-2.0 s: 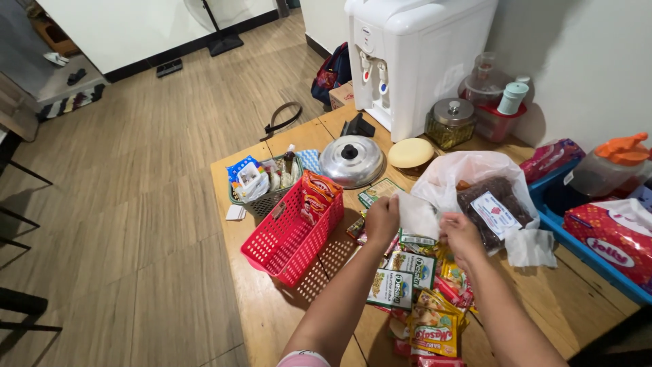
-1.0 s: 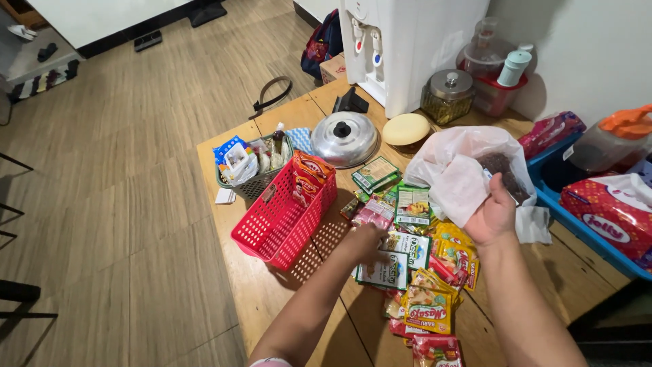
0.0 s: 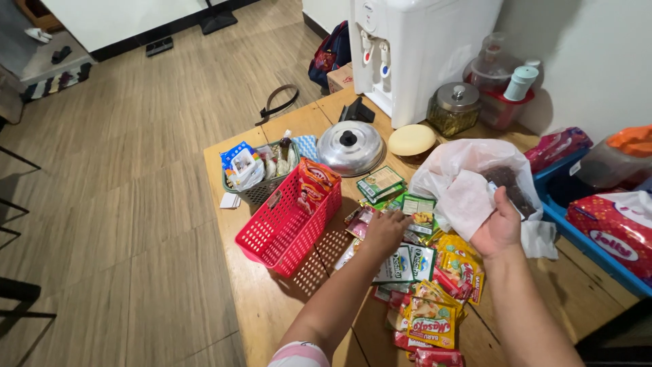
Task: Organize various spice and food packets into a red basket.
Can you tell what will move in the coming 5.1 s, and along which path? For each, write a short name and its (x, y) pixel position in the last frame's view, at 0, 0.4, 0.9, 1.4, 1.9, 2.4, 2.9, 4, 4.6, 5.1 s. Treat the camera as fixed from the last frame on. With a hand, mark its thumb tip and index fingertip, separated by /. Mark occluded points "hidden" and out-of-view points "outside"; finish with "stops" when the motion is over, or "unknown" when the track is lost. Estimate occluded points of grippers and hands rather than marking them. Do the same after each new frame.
white wet wipe: (468, 203) (477, 200) (479, 198) (450, 195) (404, 192) (399, 222) (350, 259) (357, 223) (388, 220) (420, 211)
green and white Desaku packet: (419, 212) (403, 204) (401, 202) (410, 197) (401, 212) (391, 229) hidden (330, 245) (310, 215) (309, 193)
left hand: (397, 227)/(409, 216) (390, 220)/(390, 209) (409, 225)/(396, 210) (393, 196)/(394, 196) (385, 208)/(415, 205) (384, 224)/(380, 215) (358, 242)/(369, 242) (316, 225)/(358, 214) (307, 199)/(319, 190) (337, 195)/(291, 188)
right hand: (506, 185)/(468, 175) (517, 181)/(478, 169) (516, 182)/(477, 168) (465, 190)/(453, 182) (404, 230)/(400, 188) (398, 219)/(386, 208) (358, 241)/(360, 242) (337, 267)/(336, 224) (389, 235)/(388, 205) (419, 217)/(420, 193)

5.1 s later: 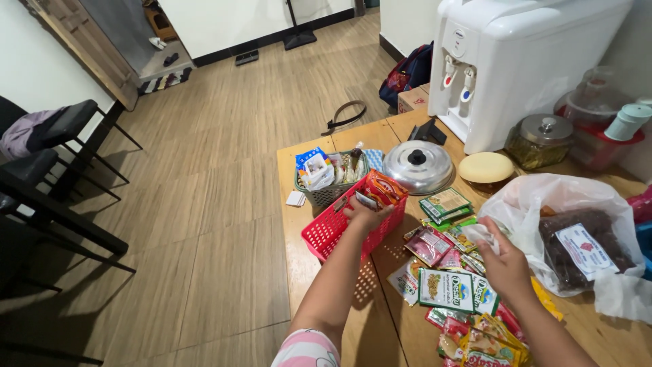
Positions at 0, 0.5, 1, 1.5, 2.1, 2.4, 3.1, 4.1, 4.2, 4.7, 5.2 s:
white wet wipe: (481, 236) (473, 237) (503, 239) (511, 229) (506, 220) (487, 237) (420, 221) (427, 237) (427, 239) (375, 239) (384, 255)
green and white Desaku packet: (444, 204) (444, 204) (444, 204) (449, 196) (465, 206) (448, 232) (418, 217) (400, 243) (394, 239) (394, 218) (378, 234)
left hand: (394, 207)/(348, 194) (382, 195)/(358, 204) (419, 188)/(399, 173) (443, 213)/(446, 200) (444, 207)/(454, 209) (435, 234)/(430, 201) (394, 210)/(428, 208) (388, 233)/(410, 228) (381, 230)/(400, 225) (361, 218)/(396, 210) (348, 227)/(386, 215)
right hand: (479, 242)/(484, 218) (470, 244)/(473, 222) (532, 225)/(508, 216) (523, 231)/(513, 215) (510, 218)/(511, 208) (504, 217)/(482, 216) (408, 256)/(420, 215) (429, 215)/(409, 203) (453, 223)/(416, 214) (376, 275)/(378, 223) (377, 267)/(390, 229)

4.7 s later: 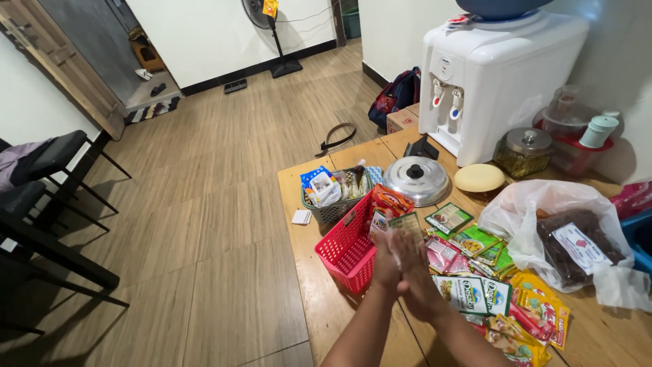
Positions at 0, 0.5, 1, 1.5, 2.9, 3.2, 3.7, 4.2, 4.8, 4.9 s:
white wet wipe: (395, 250) (402, 266) (415, 237) (478, 240) (497, 245) (507, 244) (519, 240) (488, 258) (413, 242) (413, 219)
green and white Desaku packet: (405, 230) (394, 247) (412, 273) (372, 240) (377, 226) (381, 225) (375, 231) stops
green and white Desaku packet: (448, 218) (448, 218) (448, 218) (448, 218) (448, 218) (448, 218) (443, 215) (446, 223) (426, 226) (436, 228)
left hand: (374, 233)/(405, 224) (364, 242)/(398, 228) (406, 253)/(418, 258) (360, 216)/(360, 212) (383, 233)/(366, 229) (380, 221)/(351, 215) (453, 227)/(447, 223) (428, 221)/(441, 221) (388, 225)/(430, 219) (388, 232)/(437, 224)
right hand: (401, 284)/(395, 235) (398, 277)/(404, 241) (424, 241)/(400, 229) (503, 229)/(467, 232) (523, 232)/(486, 237) (535, 229)/(495, 231) (531, 225)/(510, 220) (489, 244)/(478, 243) (416, 279)/(410, 239) (409, 257)/(410, 221)

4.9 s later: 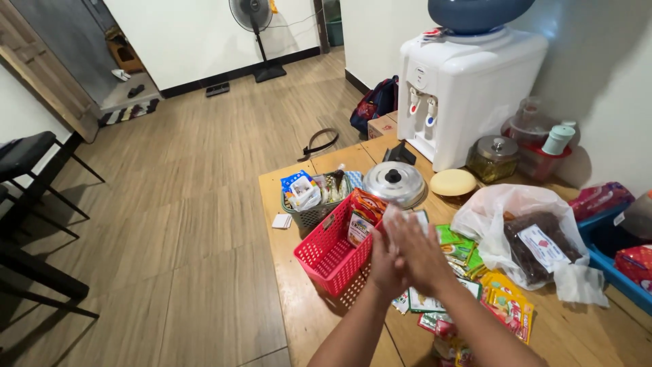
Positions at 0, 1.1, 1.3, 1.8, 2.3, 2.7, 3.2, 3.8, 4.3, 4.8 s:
white wet wipe: (394, 216) (383, 216) (378, 239) (415, 258) (455, 259) (467, 256) (476, 256) (505, 240) (502, 230) (439, 227)
green and white Desaku packet: (416, 224) (390, 269) (375, 251) (340, 213) (361, 228) (360, 229) (358, 230) (352, 231) stops
bright green seasoning packet: (448, 236) (448, 236) (448, 236) (448, 236) (448, 236) (448, 236) (448, 236) (448, 232) (454, 228) (464, 221)
left hand: (371, 229)/(417, 222) (371, 245)/(402, 233) (361, 244)/(389, 237) (334, 215)/(344, 214) (362, 227)/(356, 233) (345, 216)/(368, 228) (348, 219)/(363, 232) (435, 243)/(439, 229) (432, 229)/(435, 236) (407, 223)/(458, 232)
right hand: (391, 253)/(391, 219) (389, 262)/(384, 221) (384, 277)/(383, 238) (419, 260)/(413, 251) (461, 256)/(451, 258) (474, 249)/(466, 250) (481, 244)/(472, 245) (526, 227)/(506, 220) (516, 224)/(499, 217) (436, 267)/(438, 230)

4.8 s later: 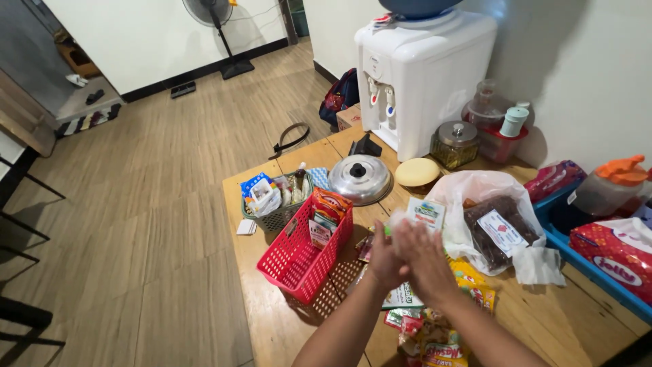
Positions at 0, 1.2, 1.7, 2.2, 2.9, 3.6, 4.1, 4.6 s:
white wet wipe: (400, 223) (414, 218) (415, 241) (424, 238) (425, 241) (457, 230) (472, 224) (425, 215)
bright green seasoning packet: (423, 216) (404, 242) (326, 209) (320, 233) (329, 231) (326, 236) (323, 240) (323, 240)
left hand: (372, 221)/(423, 225) (396, 243)/(430, 239) (329, 210)/(333, 207) (324, 233)/(314, 233) (317, 225)/(337, 230) (356, 215)/(345, 208) (405, 255)/(413, 246) (416, 237)/(430, 222)
right hand: (401, 266)/(400, 227) (412, 265)/(408, 225) (422, 244)/(420, 230) (431, 241)/(428, 234) (434, 239)/(429, 233) (470, 220)/(459, 214) (482, 217)/(472, 206) (426, 236)/(430, 208)

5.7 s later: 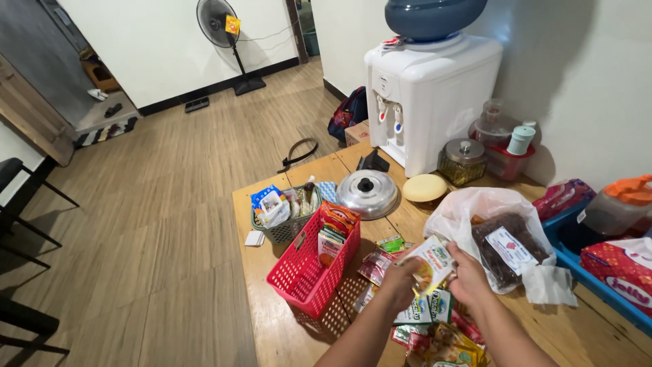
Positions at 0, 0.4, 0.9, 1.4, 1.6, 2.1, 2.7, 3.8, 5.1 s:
white wet wipe: (448, 255) (383, 267) (391, 274) (398, 262) (415, 251) (425, 242) (429, 238) (434, 237) (466, 232)
bright green seasoning packet: (428, 264) (400, 246) (399, 250) (379, 254) (331, 236) (329, 238) (335, 232) (338, 235) (331, 245)
bright green seasoning packet: (442, 256) (442, 256) (442, 256) (442, 256) (442, 256) hidden hidden hidden (423, 245)
left hand: (421, 258)/(423, 244) (385, 240)/(402, 235) (375, 242)/(404, 232) (345, 240)/(383, 228) (286, 234)/(331, 213) (305, 231)/(332, 226) (336, 228)/(343, 226) (341, 226)/(344, 231) (414, 243)/(407, 246)
right hand: (453, 241)/(439, 242) (388, 282)/(390, 266) (392, 294)/(391, 251) (401, 280)/(395, 258) (419, 256)/(411, 247) (434, 244)/(426, 245) (434, 240)/(426, 241) (440, 236)/(432, 241) (478, 226)/(470, 225)

